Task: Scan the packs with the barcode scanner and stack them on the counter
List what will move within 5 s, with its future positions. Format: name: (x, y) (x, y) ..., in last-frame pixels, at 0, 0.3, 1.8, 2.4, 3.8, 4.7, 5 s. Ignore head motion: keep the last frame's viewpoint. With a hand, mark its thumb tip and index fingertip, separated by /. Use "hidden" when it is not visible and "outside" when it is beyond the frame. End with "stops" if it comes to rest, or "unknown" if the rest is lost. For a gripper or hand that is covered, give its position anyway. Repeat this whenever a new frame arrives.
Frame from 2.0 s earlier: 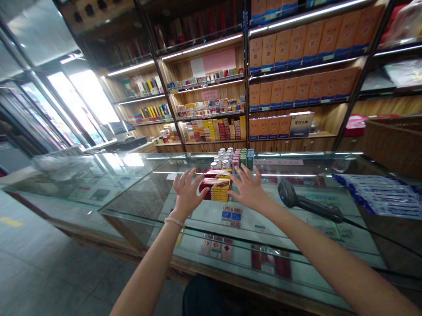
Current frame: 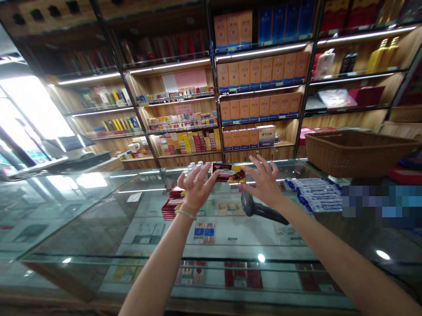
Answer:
red and yellow chocolate pack: (229, 174) (243, 171) (244, 178) (242, 179) (244, 182) (247, 180) (242, 177)
left hand: (212, 181)/(216, 173) (226, 176)/(232, 169) (240, 187)/(239, 169) (241, 185)/(240, 171) (249, 194)/(240, 170) (241, 190)/(234, 171) (237, 187)/(229, 170)
right hand: (241, 183)/(241, 168) (252, 180)/(254, 161) (254, 185)/(254, 169) (257, 189)/(253, 165) (253, 189)/(254, 171) (257, 186)/(257, 170) (256, 181)/(261, 159)

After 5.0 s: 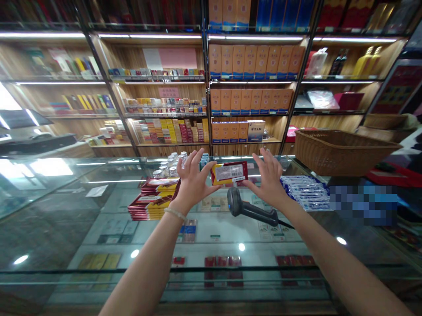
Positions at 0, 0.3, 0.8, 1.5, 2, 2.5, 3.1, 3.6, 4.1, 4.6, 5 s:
red and yellow chocolate pack: (229, 174) (226, 171) (224, 171) (224, 171) (222, 170) stops
black handheld barcode scanner: (249, 208) (249, 208) (247, 208) (247, 207) (278, 168) (263, 184) (256, 191) (256, 190) (256, 188) (240, 210) (239, 212)
left hand: (223, 185)/(215, 165) (219, 184)/(211, 163) (218, 182)/(209, 162) (218, 183)/(209, 162) (216, 181)/(207, 161) stops
right hand: (244, 179)/(252, 154) (245, 181)/(253, 160) (234, 220)/(239, 193) (247, 214)/(245, 207) (269, 175)/(273, 170) (253, 194)/(253, 189) (250, 204)/(246, 187) (249, 202)/(249, 185) (253, 197)/(252, 184) (242, 217)/(237, 205) (240, 219)/(238, 208)

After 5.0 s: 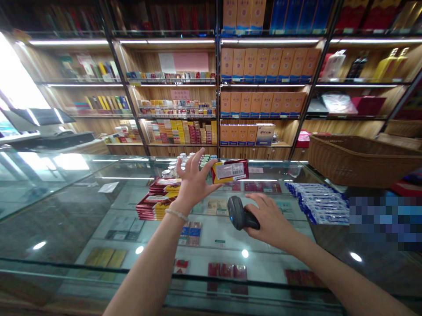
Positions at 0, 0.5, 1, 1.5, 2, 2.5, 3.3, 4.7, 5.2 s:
red and yellow chocolate pack: (230, 171) (234, 173) (242, 178) (244, 178) (245, 178) (251, 178) (247, 182) (247, 178) (247, 176)
left hand: (222, 184)/(215, 162) (226, 185)/(219, 163) (232, 190)/(226, 168) (233, 190)/(226, 166) (231, 189)/(228, 163) (240, 187)/(240, 176) (247, 187)/(242, 191) (235, 189)/(227, 160) (231, 187)/(228, 167)
right hand: (248, 225)/(246, 214) (254, 185)/(261, 160) (252, 188)/(256, 166) (254, 190)/(259, 166) (254, 192)/(259, 167) (254, 189)/(259, 169) (243, 195)/(239, 178) (260, 187)/(264, 169) (260, 185)/(264, 167)

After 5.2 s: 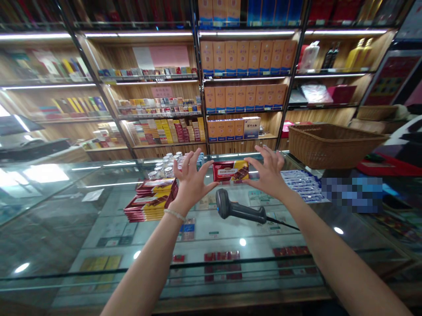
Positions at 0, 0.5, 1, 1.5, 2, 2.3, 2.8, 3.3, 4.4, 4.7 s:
red and yellow chocolate pack: (231, 171) (248, 160) (276, 155) (273, 158) (268, 161) (268, 163) (271, 161) (272, 159) (273, 155) (272, 160)
left hand: (217, 182)/(211, 164) (234, 172)/(229, 155) (262, 164)/(258, 150) (262, 166)/(259, 157) (264, 168)/(254, 161) (264, 169)/(256, 163) (260, 166)/(262, 164) (264, 164)/(263, 163) (271, 159)/(264, 154) (265, 155)/(258, 147)
right hand: (243, 178)/(246, 161) (260, 167)/(262, 149) (288, 162)/(286, 146) (284, 164)/(280, 152) (279, 167)/(276, 157) (278, 168)/(275, 161) (284, 161)/(278, 161) (275, 160)/(277, 159) (275, 157)/(279, 152) (270, 151)/(271, 144)

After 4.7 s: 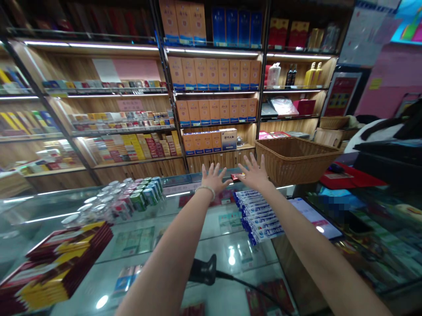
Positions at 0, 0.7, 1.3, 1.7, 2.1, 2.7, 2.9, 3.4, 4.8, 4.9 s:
red and yellow chocolate pack: (38, 272) (38, 272) (38, 272) (38, 272) (38, 272) (38, 272) (38, 272) (38, 272) (61, 282) (71, 265)
left hand: (231, 179)/(225, 168) (186, 186)/(184, 170) (147, 220)/(150, 199) (144, 232)/(144, 211) (138, 233)/(138, 211) (35, 265)/(44, 241) outside/(8, 262) (13, 306)/(18, 278) (18, 313)/(11, 297) (29, 300)/(23, 282)
right hand: (236, 174)/(239, 164) (207, 182)/(211, 168) (180, 211)/(186, 190) (186, 220)/(190, 202) (175, 225)/(180, 207) (105, 260)/(121, 227) (68, 284)/(94, 243) (57, 302)/(82, 259) (58, 301)/(90, 254) (69, 287)/(98, 244)

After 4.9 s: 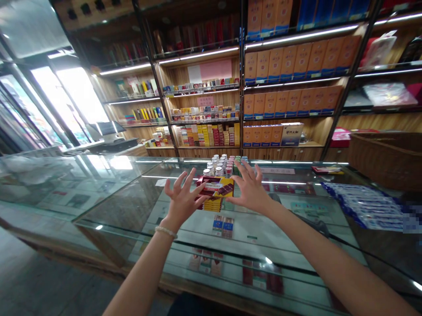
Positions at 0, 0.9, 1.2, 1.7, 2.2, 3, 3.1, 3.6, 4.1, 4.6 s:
red and yellow chocolate pack: (218, 187) (284, 169) (285, 173) (284, 174) (283, 174) (283, 177) (284, 177) (298, 186) (286, 178) (289, 175)
left hand: (206, 196)/(205, 186) (272, 177)/(266, 168) (272, 182)/(269, 163) (271, 184)/(268, 165) (269, 185)/(270, 166) (279, 186)/(277, 169) (280, 187)/(278, 168) (294, 198)/(295, 175) (281, 191)/(273, 168) (274, 187)/(271, 162)
right hand: (225, 196)/(231, 179) (291, 180)/(296, 163) (292, 183)/(298, 164) (292, 184)/(297, 166) (290, 186)/(295, 166) (295, 184)/(295, 162) (305, 176)/(301, 158) (285, 187)/(283, 168) (291, 186)/(295, 167) (294, 184)/(298, 167)

